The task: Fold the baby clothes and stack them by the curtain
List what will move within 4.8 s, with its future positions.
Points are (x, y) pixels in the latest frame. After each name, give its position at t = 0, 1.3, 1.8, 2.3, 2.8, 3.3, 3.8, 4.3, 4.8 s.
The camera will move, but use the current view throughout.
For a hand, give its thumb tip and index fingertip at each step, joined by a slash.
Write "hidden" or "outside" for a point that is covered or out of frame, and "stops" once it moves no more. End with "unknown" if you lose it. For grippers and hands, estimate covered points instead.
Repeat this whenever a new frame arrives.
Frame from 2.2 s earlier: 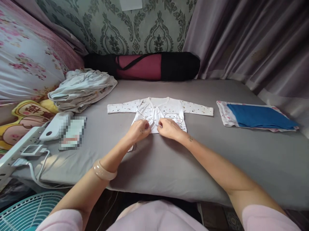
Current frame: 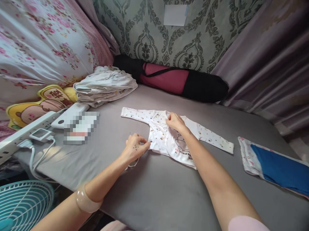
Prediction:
left hand: (148, 143)/(147, 146) (148, 144)/(151, 141) (129, 110)/(126, 108) (127, 111)/(126, 111) (124, 112)/(127, 111) (125, 112)/(128, 112) (124, 112)/(128, 111) (142, 146)/(138, 142) (126, 114)/(121, 113)
right hand: (169, 121)/(168, 120) (168, 115)/(165, 115) (166, 116)/(161, 111) (167, 112)/(164, 111) (168, 114)/(162, 112) (153, 115)/(156, 109) (151, 116)/(155, 110) (153, 133)/(153, 122) (151, 142)/(152, 132)

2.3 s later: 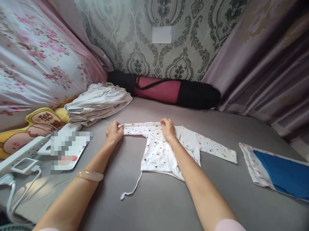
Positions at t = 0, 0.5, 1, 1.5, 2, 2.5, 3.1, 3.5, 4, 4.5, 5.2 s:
white patterned baby shirt: (169, 149) (170, 149) (170, 148) (171, 148) (170, 150) (172, 151) (173, 151) (174, 153) (175, 153) (173, 151) (174, 149)
left hand: (122, 126)/(121, 127) (119, 128)/(122, 126) (120, 128)/(124, 127) (119, 128)/(123, 126) (139, 167)/(134, 162) (121, 131)/(116, 130) (126, 137)/(123, 138) (124, 186)/(120, 189) (150, 140)/(152, 140) (170, 139)/(169, 143) (167, 140)/(166, 141)
right hand: (164, 124)/(160, 123) (164, 126)/(159, 124) (150, 129)/(152, 122) (147, 130)/(151, 123) (150, 150)/(150, 137) (149, 161)/(149, 147) (149, 158)/(146, 146) (150, 164)/(145, 164) (170, 158)/(167, 159) (169, 162)/(169, 155) (172, 164)/(166, 157)

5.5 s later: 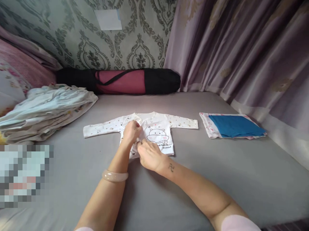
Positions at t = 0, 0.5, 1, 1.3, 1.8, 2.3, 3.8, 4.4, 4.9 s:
left hand: (140, 128)/(140, 129) (141, 127)/(138, 128) (146, 145)/(138, 147) (144, 147)/(139, 151) (144, 142)/(141, 141) (173, 128)/(172, 129) (152, 141)/(150, 133) (156, 148)/(152, 136) (147, 149)/(145, 136)
right hand: (143, 154)/(139, 150) (175, 141)/(174, 143) (175, 155)/(172, 150) (173, 153)/(171, 150) (176, 156)/(170, 156) (177, 157)/(171, 156) (160, 138)/(158, 131) (153, 127)/(153, 122) (149, 135)/(149, 125)

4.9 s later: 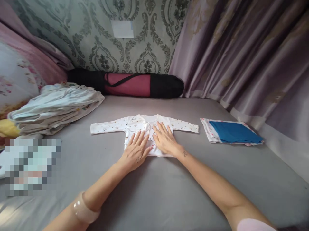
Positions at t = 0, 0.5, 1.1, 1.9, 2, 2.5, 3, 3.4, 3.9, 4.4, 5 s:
left hand: (151, 149)/(149, 137) (150, 146)/(150, 135) (173, 128)/(172, 122) (174, 129)/(172, 122) (174, 128)/(171, 122) (175, 131)/(171, 121) (176, 134)/(173, 120) (149, 129)/(147, 118) (139, 124)/(137, 120) (149, 120)/(146, 122) (145, 118)/(143, 117)
right hand: (154, 135)/(153, 126) (185, 125)/(181, 122) (196, 121)/(194, 121) (196, 123)/(196, 124) (196, 123)/(196, 124) (199, 115)/(196, 118) (178, 102)/(177, 106) (167, 106)/(165, 108) (169, 115)/(165, 114) (168, 129)/(168, 125) (169, 128)/(166, 123)

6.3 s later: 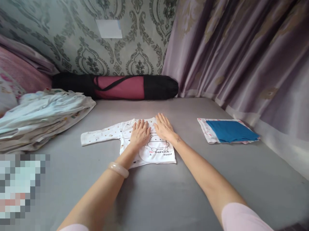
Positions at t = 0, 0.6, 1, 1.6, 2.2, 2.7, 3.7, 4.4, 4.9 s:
left hand: (150, 128)/(147, 122) (149, 129)/(147, 123) (150, 129)/(147, 123) (125, 149)/(123, 137) (120, 161)/(118, 150) (120, 161)/(119, 150) (91, 134)/(86, 135) (86, 132)/(86, 133) (89, 130)/(88, 135)
right hand: (155, 124)/(157, 117) (154, 138)/(152, 128) (163, 168)/(155, 154) (145, 152)/(143, 140) (155, 128)/(158, 120) (141, 129)/(143, 121) (116, 131)/(118, 123) (97, 140)/(96, 132) (97, 136)/(97, 131)

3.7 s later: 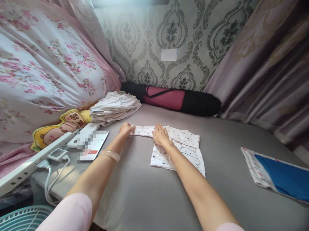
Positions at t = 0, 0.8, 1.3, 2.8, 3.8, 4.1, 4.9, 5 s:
left hand: (135, 127)/(132, 127) (132, 125)/(132, 126) (137, 124)/(134, 128) (163, 140)/(165, 129) (161, 131)/(164, 130) (167, 133)/(170, 131) (170, 136)/(166, 129) (170, 137)/(166, 130)
right hand: (153, 131)/(155, 126) (139, 133)/(139, 128) (140, 130)/(140, 127) (184, 136)/(183, 132) (190, 138)/(186, 129) (175, 139)/(174, 132) (179, 140)/(183, 134) (179, 139)/(183, 133)

